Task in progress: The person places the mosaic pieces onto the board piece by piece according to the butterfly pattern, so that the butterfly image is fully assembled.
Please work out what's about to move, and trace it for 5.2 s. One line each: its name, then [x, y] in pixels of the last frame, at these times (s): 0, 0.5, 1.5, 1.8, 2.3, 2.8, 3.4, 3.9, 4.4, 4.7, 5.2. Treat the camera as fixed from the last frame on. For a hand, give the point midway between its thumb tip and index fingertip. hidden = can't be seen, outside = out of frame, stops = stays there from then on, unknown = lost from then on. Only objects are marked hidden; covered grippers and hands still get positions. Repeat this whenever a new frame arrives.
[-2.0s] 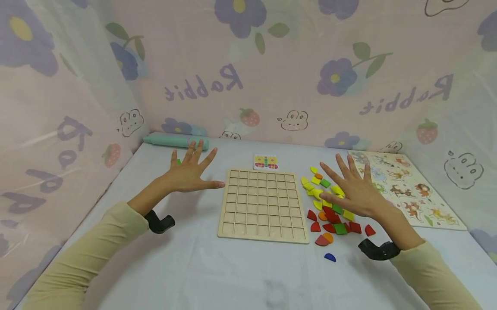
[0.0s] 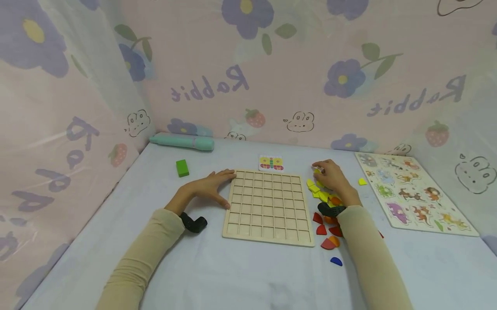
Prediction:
yellow quarter-circle tile: [317, 170] [318, 173] [244, 177] [239, 180] stops
yellow square tile: [314, 188] [314, 188] [314, 188] [314, 188] [314, 188] [313, 187] [313, 187] [298, 180] [251, 180] stops
right hand: [317, 171] [320, 174] [248, 177] [242, 181] [241, 182] [271, 175] [316, 190] [299, 182] [252, 182] stops

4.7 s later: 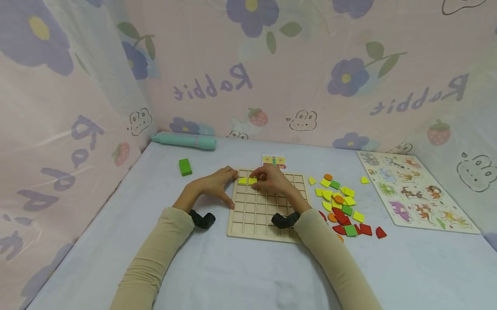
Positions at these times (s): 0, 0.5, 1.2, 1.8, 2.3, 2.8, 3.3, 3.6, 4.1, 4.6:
yellow quarter-circle tile: [312, 181] [312, 181] [312, 180] [312, 179] [314, 174] [266, 179] [260, 181] stops
right hand: [253, 182] [253, 181] [309, 178] [313, 180] [313, 177] [267, 182] [261, 183] [268, 180] [315, 176] [334, 176]

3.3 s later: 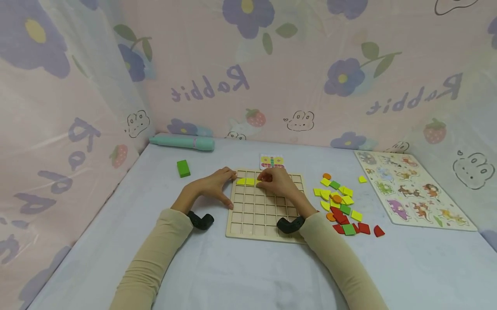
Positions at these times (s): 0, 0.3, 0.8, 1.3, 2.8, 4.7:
orange round tile: [327, 176] [327, 176] [327, 175] [328, 175] [268, 182] [270, 183]
right hand: [259, 183] [266, 181] [313, 176] [332, 175] [270, 183] [373, 183]

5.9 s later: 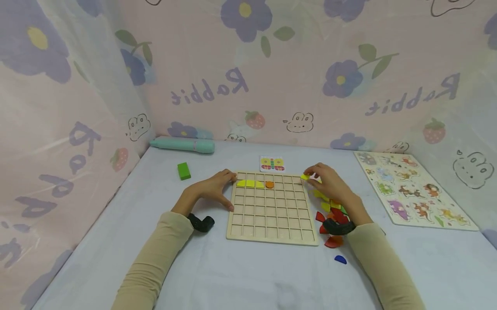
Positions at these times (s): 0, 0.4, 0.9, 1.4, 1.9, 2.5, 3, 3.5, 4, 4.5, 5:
yellow quarter-circle tile: [305, 177] [281, 185] stops
yellow square tile: [321, 183] [321, 183] [321, 183] [321, 183] [320, 184] [305, 182] [289, 185] stops
right hand: [310, 179] [284, 185] [282, 186] [298, 180] [321, 186] [309, 184] [292, 187] [302, 183] [329, 193] [323, 192] [324, 191]

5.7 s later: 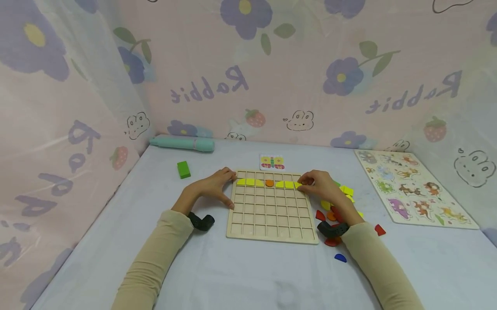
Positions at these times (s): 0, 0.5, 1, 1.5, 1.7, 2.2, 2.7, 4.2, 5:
yellow square tile: hidden hidden [318, 191] [315, 188] [297, 187] [248, 186] [239, 188] stops
orange round tile: hidden hidden hidden hidden hidden [337, 198] [337, 198] [336, 196] [305, 190]
right hand: [301, 187] [299, 188] [322, 188] [316, 191] [299, 188] [249, 188] [242, 191] [331, 195] [304, 192]

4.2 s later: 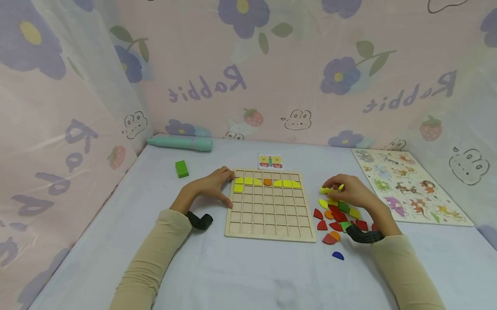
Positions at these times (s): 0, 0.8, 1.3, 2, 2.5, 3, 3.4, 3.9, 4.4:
orange round tile: [333, 195] [303, 189] [251, 189] stops
yellow square tile: hidden hidden [335, 194] [335, 194] [335, 194] [334, 194] [333, 193] [331, 187] [286, 182]
right hand: [328, 193] [302, 190] [251, 191] [248, 192] [267, 189] [322, 188] [336, 194] [331, 190] [281, 186]

